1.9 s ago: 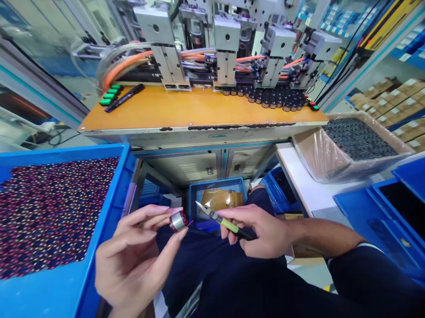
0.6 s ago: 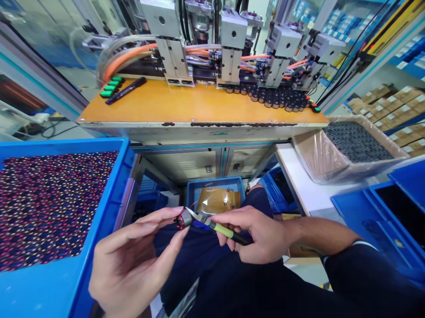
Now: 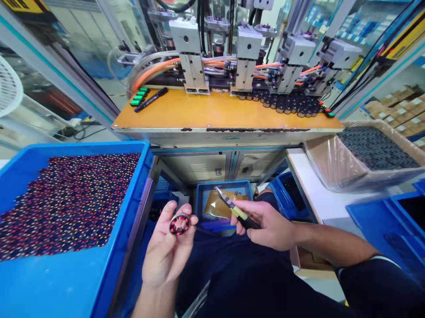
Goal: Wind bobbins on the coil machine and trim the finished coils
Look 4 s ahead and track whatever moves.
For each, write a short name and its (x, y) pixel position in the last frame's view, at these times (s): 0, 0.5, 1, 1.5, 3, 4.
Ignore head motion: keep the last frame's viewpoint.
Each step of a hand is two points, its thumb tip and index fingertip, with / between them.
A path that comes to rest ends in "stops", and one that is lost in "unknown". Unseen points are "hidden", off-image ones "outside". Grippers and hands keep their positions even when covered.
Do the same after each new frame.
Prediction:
green and black handled wire cutters: (236, 208) (234, 209) (222, 124) (206, 108) hidden (198, 103)
silver stator ring with black insert: (179, 224) (178, 218) (172, 220) outside hidden (356, 175)
left hand: (176, 228)/(175, 204) (173, 223)/(173, 207) (168, 225)/(168, 210) outside/(53, 303) unknown
right hand: (247, 237)/(228, 219) (245, 235)/(223, 212) (234, 144)/(217, 115) (207, 114)/(203, 104) (384, 228)/(388, 230) (411, 202)/(397, 200)

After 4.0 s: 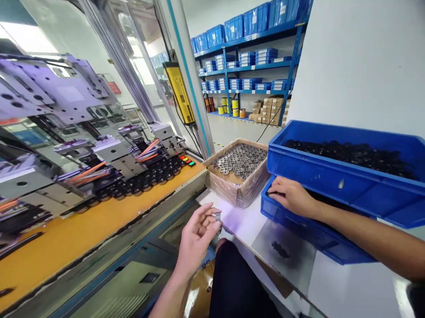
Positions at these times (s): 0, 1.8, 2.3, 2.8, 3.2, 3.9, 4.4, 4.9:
silver stator ring with black insert: (216, 216) outside outside outside outside hidden hidden hidden
left hand: (217, 219)/(215, 206) outside/(164, 299) outside/(144, 317) outside outside unknown
right hand: (269, 195)/(266, 197) (239, 186)/(245, 169) unknown

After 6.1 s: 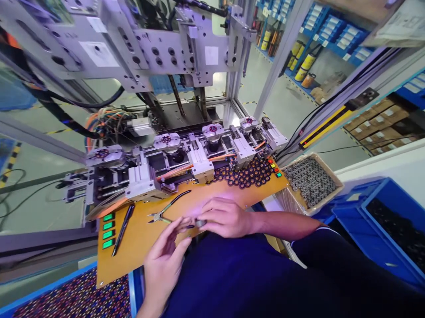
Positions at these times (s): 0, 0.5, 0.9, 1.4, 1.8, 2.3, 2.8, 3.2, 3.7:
green and black handled wire cutters: (168, 212) (168, 212) (168, 213) (175, 211) (141, 245) (148, 204) (88, 131) (100, 141) (110, 142)
silver stator ring with black insert: (200, 222) (223, 185) hidden hidden hidden hidden hidden hidden hidden
left hand: (186, 235)/(182, 223) (131, 243)/(120, 246) (120, 240)/(117, 251) (162, 237)/(167, 232) (145, 253)/(168, 226) (160, 235)/(158, 225) (162, 229)/(157, 225) stops
right hand: (203, 223)/(201, 216) (226, 198)/(222, 191) (187, 233)/(178, 210) (186, 222)/(177, 213) (157, 243)/(159, 243) (146, 212)/(148, 219) (73, 128)/(79, 138) (59, 146)/(75, 145) (69, 148)/(81, 145)

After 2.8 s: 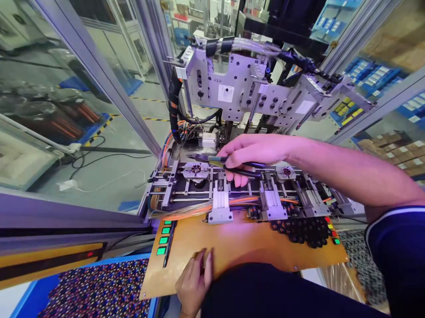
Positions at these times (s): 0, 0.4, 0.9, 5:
green and black handled wire cutters: (221, 163) (205, 160) (209, 162) (365, 171)
right hand: (225, 166)/(227, 176) (192, 166)/(202, 169) (195, 168)/(204, 169) (346, 174)/(346, 175)

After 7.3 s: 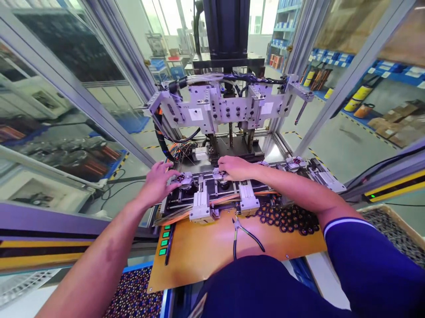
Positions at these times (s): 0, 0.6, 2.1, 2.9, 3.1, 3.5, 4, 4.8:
copper-wound stator coil: (180, 178) (181, 178) (184, 264) (191, 256) (192, 255) (193, 258) (192, 260) (198, 265)
copper-wound stator coil: (222, 172) (221, 171) (231, 254) (230, 248) (230, 247) (230, 247) (227, 249) (231, 255)
left hand: (183, 180)/(180, 176) (184, 180)/(181, 179) (193, 267)/(155, 269) (198, 259)/(163, 249) (198, 258)/(164, 248) (202, 261)/(167, 242) (184, 267)/(192, 240) (185, 273)/(197, 250)
right hand: (225, 178)/(221, 173) (222, 177)/(222, 176) (233, 261)/(227, 251) (233, 255)/(226, 251) (233, 255)/(226, 253) (230, 261)/(227, 259) (234, 248)/(227, 250) (236, 256)/(226, 256)

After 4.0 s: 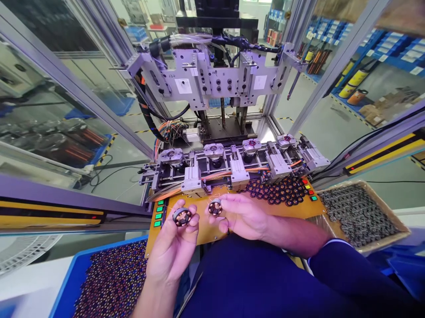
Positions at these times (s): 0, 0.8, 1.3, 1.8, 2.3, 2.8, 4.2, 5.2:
copper-wound stator coil: (182, 216) (188, 221) (191, 219) stops
copper-wound stator coil: (215, 208) (218, 212) (220, 212) (203, 214) stops
copper-wound stator coil: (252, 142) (252, 142) (252, 142) (252, 142) (251, 142) (252, 144) (197, 225) (183, 229)
copper-wound stator coil: (286, 139) (286, 139) (286, 139) (286, 139) (285, 140) (285, 141) (204, 224) (204, 224)
unwound silver and black bobbin: hidden hidden hidden hidden hidden hidden (253, 194) (195, 200)
left hand: (173, 218)/(182, 203) (175, 223)/(187, 211) (192, 213)/(191, 213) (190, 212)/(180, 203) (249, 149)/(249, 143) (252, 150)/(251, 144) (202, 233)/(199, 228) (199, 234)/(180, 215)
right hand: (221, 204)/(215, 209) (223, 210)/(215, 213) (219, 217)/(219, 218) (227, 209)/(228, 206) (283, 144)/(285, 140) (282, 147)/(284, 142) (254, 196)/(252, 201) (196, 204)/(195, 206)

